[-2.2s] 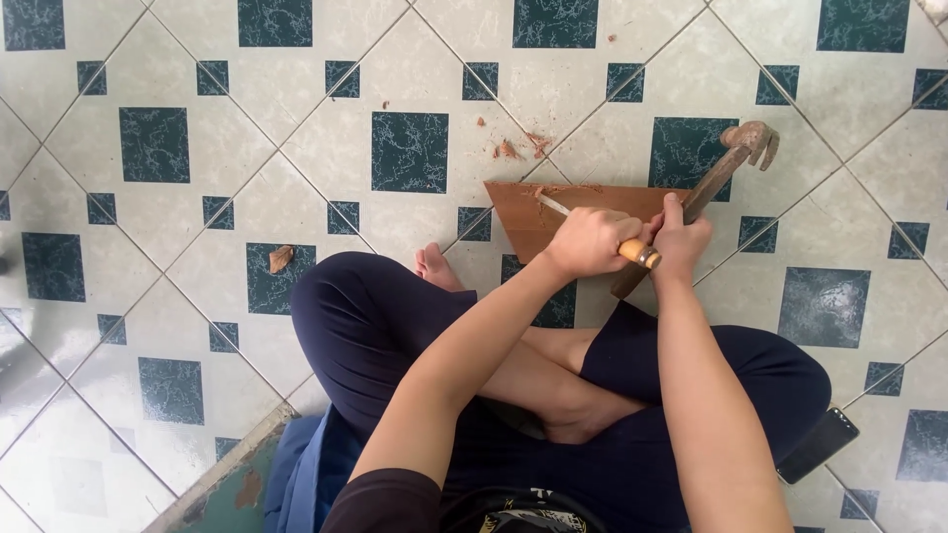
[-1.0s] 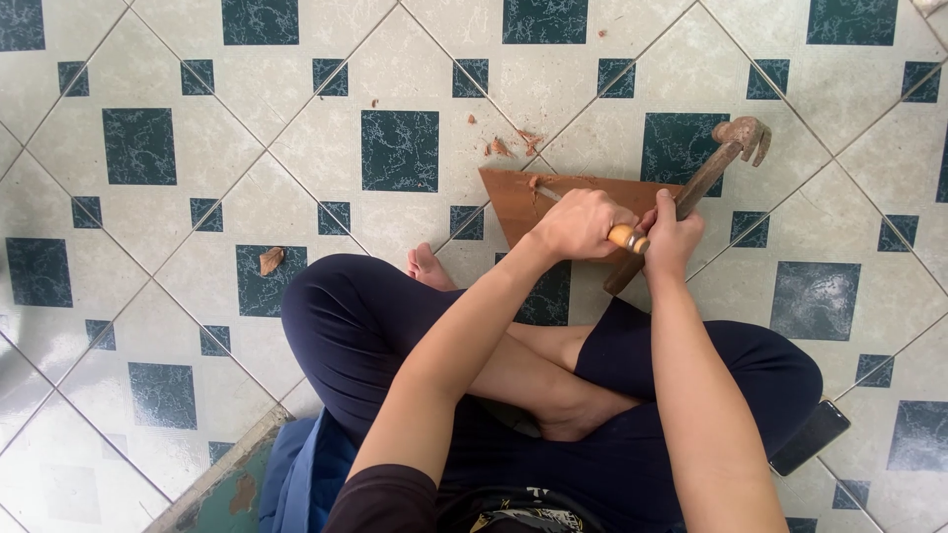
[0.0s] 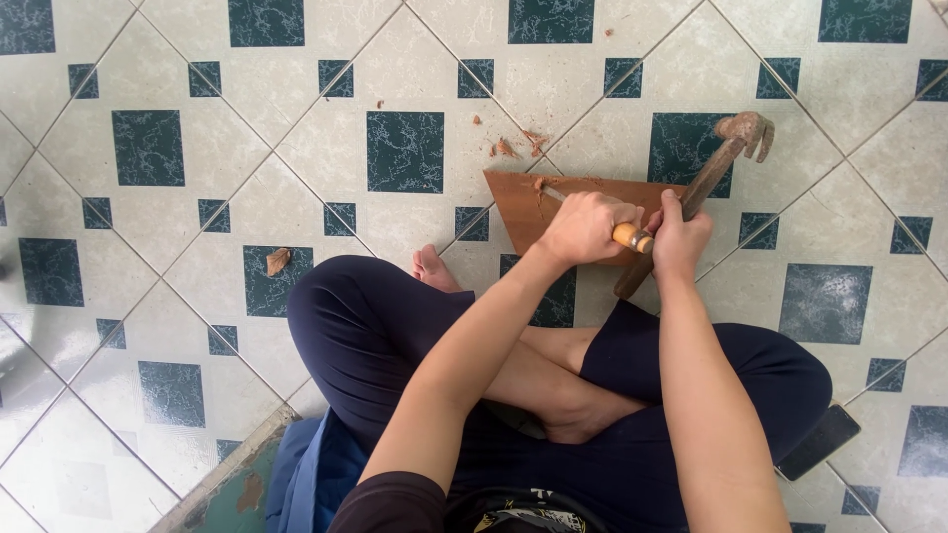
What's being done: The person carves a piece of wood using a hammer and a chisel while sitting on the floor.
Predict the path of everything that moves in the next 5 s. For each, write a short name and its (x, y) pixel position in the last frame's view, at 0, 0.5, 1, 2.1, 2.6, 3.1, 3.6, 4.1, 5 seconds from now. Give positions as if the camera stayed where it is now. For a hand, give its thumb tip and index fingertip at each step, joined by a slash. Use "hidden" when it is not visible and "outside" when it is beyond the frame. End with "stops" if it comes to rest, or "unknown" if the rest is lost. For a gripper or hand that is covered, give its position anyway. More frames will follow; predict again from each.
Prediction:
claw hammer with wooden handle: (707, 179) (706, 196) (713, 355) (699, 349) (678, 345) (706, 342) (731, 278) (701, 192) (704, 188)
chisel with orange wooden handle: (600, 221) (600, 226) (599, 228) (586, 217) (588, 218) (588, 219) (587, 218) (583, 221) (584, 207)
left hand: (628, 236)/(620, 234) (627, 238)/(618, 236) (619, 241)/(619, 239) (607, 229)/(606, 226) (612, 233)/(611, 227) (612, 231)/(611, 228) (614, 228)/(607, 228) (611, 234)/(596, 230) (612, 216)/(595, 213)
right hand: (674, 189)/(666, 213) (677, 199)/(664, 240) (661, 374)/(664, 385) (646, 347)/(645, 360) (627, 341)/(620, 340) (651, 337)/(648, 363) (699, 266)/(686, 304) (667, 196)/(651, 233) (670, 193)/(658, 226)

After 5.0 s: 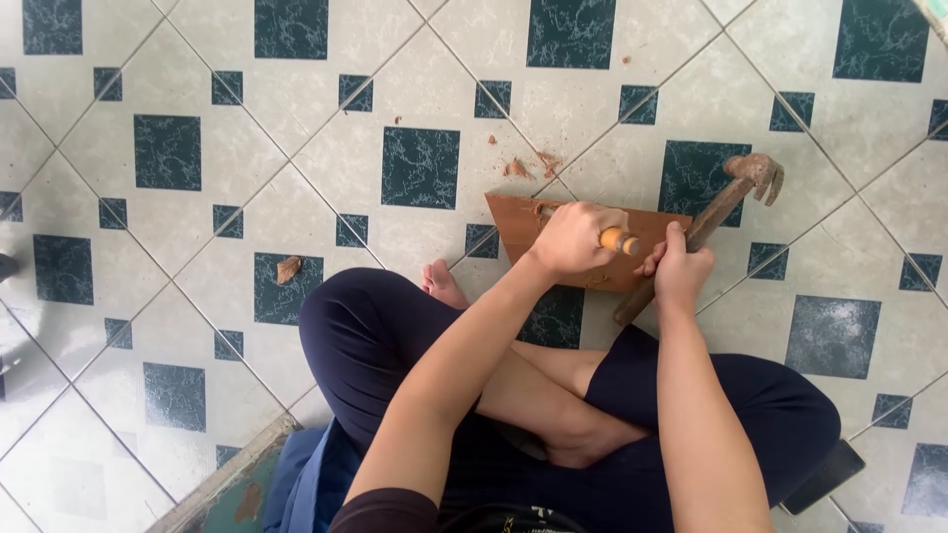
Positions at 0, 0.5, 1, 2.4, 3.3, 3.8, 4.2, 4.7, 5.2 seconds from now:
claw hammer with wooden handle: (713, 216) (710, 220) (710, 216) (697, 245) (677, 236) stops
chisel with orange wooden handle: (594, 230) (503, 154) (484, 209) (497, 215) (510, 220) (506, 206) (500, 212) (511, 223) (507, 204)
reddish-brown wooden board: (590, 246) (586, 249) (592, 245) (591, 268) (584, 254) (586, 249) (583, 252) (583, 250) (591, 255)
left hand: (621, 239)/(604, 236) (546, 107)/(530, 158) (554, 208)/(504, 198) (548, 224)/(516, 195) (538, 227)/(531, 208) (529, 213)/(528, 198) (538, 222)/(533, 202) (533, 217)/(532, 210) (515, 196)/(511, 187)
right hand: (679, 219)/(666, 252) (677, 221)/(658, 257) (678, 217)/(668, 242) (673, 242)/(665, 260) (649, 237)/(642, 258) stops

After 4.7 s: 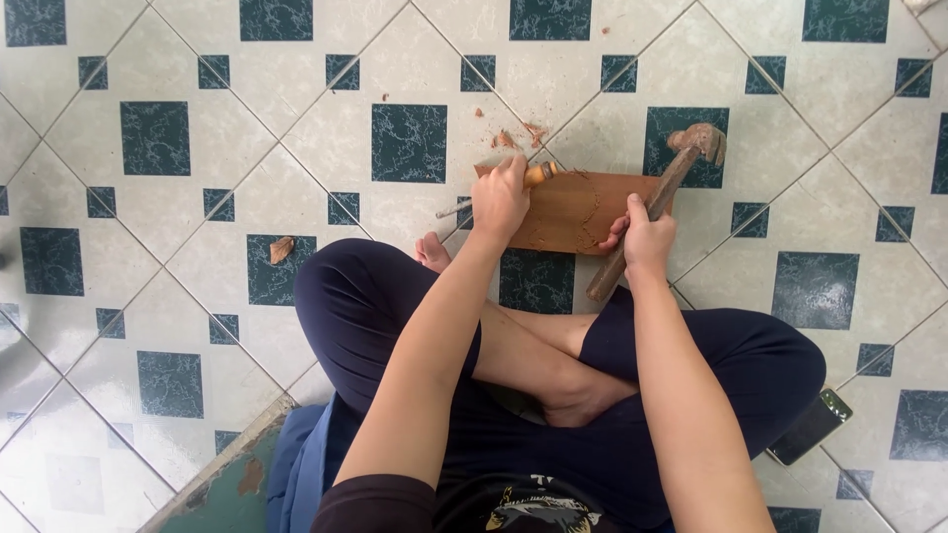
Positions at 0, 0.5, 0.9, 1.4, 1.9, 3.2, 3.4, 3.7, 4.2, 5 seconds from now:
claw hammer with wooden handle: (664, 192) (665, 193) (668, 197) (701, 206) (728, 198) (682, 219) (680, 218) (683, 224) (666, 277) (676, 269)
chisel with orange wooden handle: (499, 191) (494, 173) (494, 166) (453, 197) (460, 154) (511, 149) (531, 154) (553, 167) (593, 195) (591, 189)
reddish-brown wooden board: (570, 212) (578, 215) (578, 219) (578, 211) (588, 196) stops
left hand: (521, 184)/(519, 177) (502, 164)/(497, 155) (526, 151)/(521, 142) (496, 193)/(464, 180) (492, 135)/(485, 142) (551, 108)/(535, 149) (580, 129)/(552, 168) (584, 134)/(566, 182) (634, 192)/(608, 208) (635, 178)/(605, 203)
right hand: (637, 194)/(631, 214) (638, 197)/(632, 218) (640, 202)/(634, 223) (672, 206)/(679, 213) (689, 203)/(684, 193) (654, 228)/(652, 254) (652, 227)/(651, 258) (658, 235)/(649, 267) (638, 285)/(634, 312) (643, 279)/(641, 301)

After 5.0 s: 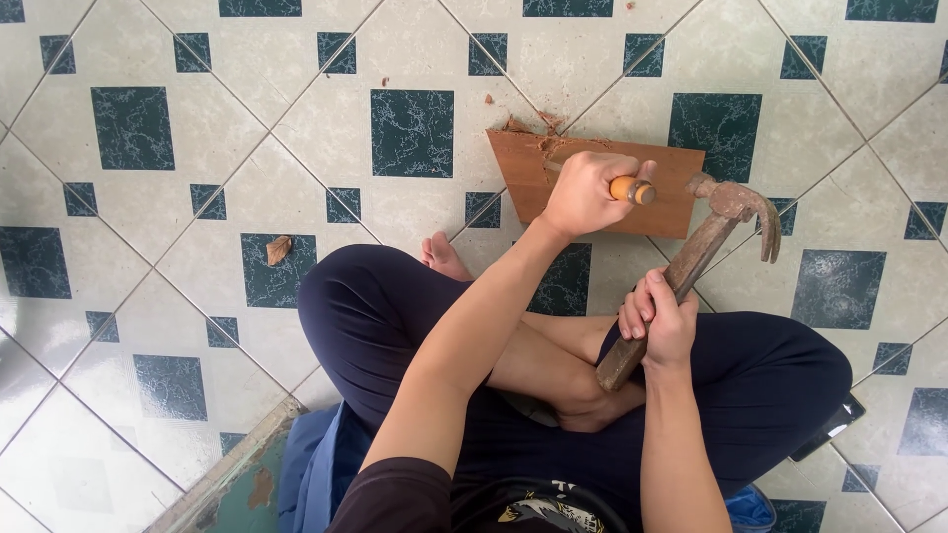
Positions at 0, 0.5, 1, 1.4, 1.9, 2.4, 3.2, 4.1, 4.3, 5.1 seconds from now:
claw hammer with wooden handle: (689, 262) (685, 261) (691, 275) (674, 276) (658, 282) (687, 293) (679, 292) (765, 326) (666, 296) (698, 304)
left hand: (650, 167)/(617, 194) (645, 159)/(611, 193) (648, 157)/(614, 187) (644, 175)/(616, 188) (643, 174)/(631, 187) (629, 190)/(627, 184) (625, 187)/(610, 194) (632, 205)/(633, 202) (635, 208)/(636, 203) (631, 202)/(627, 200)
right hand: (654, 272)/(652, 296) (649, 273)/(649, 298) (651, 288)/(647, 308) (624, 297)/(625, 338) (612, 310)/(610, 313) (635, 312)/(629, 330) (625, 313)/(620, 316) (690, 331)/(686, 335) (616, 319)/(613, 314) (640, 317)/(640, 328)

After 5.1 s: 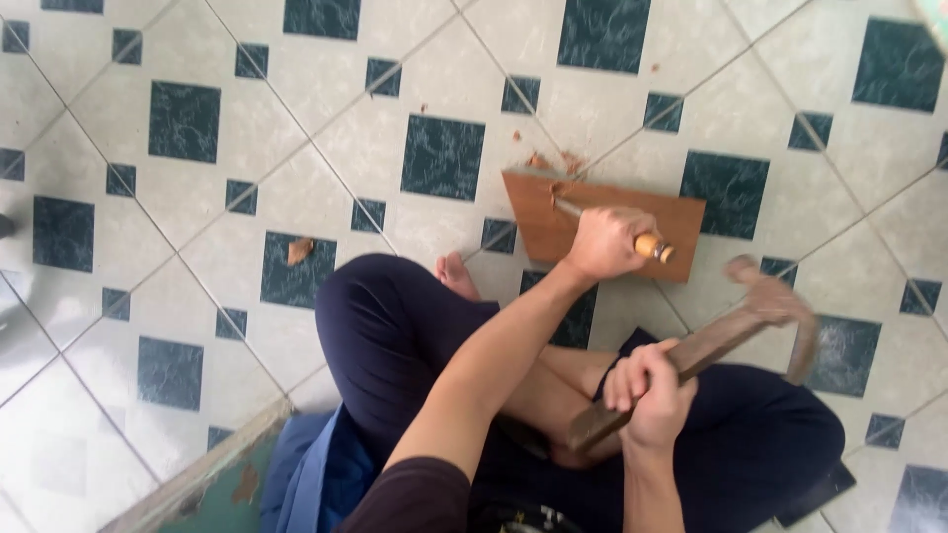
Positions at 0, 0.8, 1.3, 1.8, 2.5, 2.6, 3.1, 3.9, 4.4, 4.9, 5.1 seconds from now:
claw hammer with wooden handle: (708, 343) (719, 344) (766, 280) (715, 219) (715, 218) (714, 219) (719, 222) (740, 329) (681, 316) (750, 336) (691, 316)
chisel with orange wooden handle: (615, 230) (610, 229) (612, 230) (566, 184) (618, 228) (621, 236) (625, 231) (616, 216) stops
left hand: (648, 244)/(644, 242) (640, 244)/(641, 241) (648, 239)/(634, 243) (598, 174)/(580, 199) (649, 236)/(638, 244) (662, 258)/(639, 253) (664, 251)/(641, 247) (655, 223)/(637, 227) (647, 233)/(649, 225) stops
right hand: (652, 351)/(652, 361) (664, 358)/(657, 366) (725, 278)/(713, 326) (685, 220)/(673, 243) (685, 220)/(674, 239) (683, 220)/(673, 238) (688, 222)/(676, 243) (678, 345)/(679, 401) (638, 336)/(637, 341) (678, 346)/(684, 351) (643, 340)/(643, 338)

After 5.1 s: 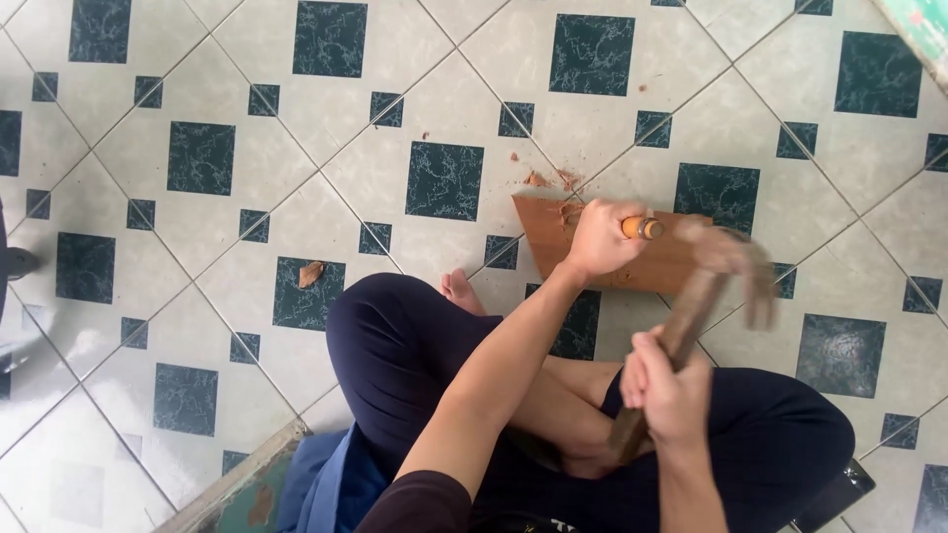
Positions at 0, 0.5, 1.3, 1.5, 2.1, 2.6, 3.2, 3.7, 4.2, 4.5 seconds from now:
claw hammer with wooden handle: (687, 317) (781, 325) (696, 236) (695, 232) (697, 230) (697, 228) (698, 285) (668, 312) (782, 388) (672, 325)
chisel with orange wooden handle: (612, 225) (613, 226) (603, 217) (626, 251) (632, 266) (618, 248) (601, 220) stops
left hand: (642, 235)/(645, 225) (639, 237)/(646, 225) (641, 228)/(624, 231) (652, 275)/(646, 268) (661, 287)/(648, 284) (660, 272)/(643, 265) (637, 229)/(620, 235) (635, 234)/(619, 234) (633, 231)/(635, 230) (631, 232)/(633, 227)
right hand: (641, 341)/(641, 339) (708, 331)/(714, 341) (668, 242)/(663, 260) (665, 240)/(660, 259) (665, 237)/(665, 257) (664, 236)/(659, 253) (654, 292)/(653, 351) (628, 334)/(635, 392) (679, 368)/(696, 382) (620, 348)/(621, 351)

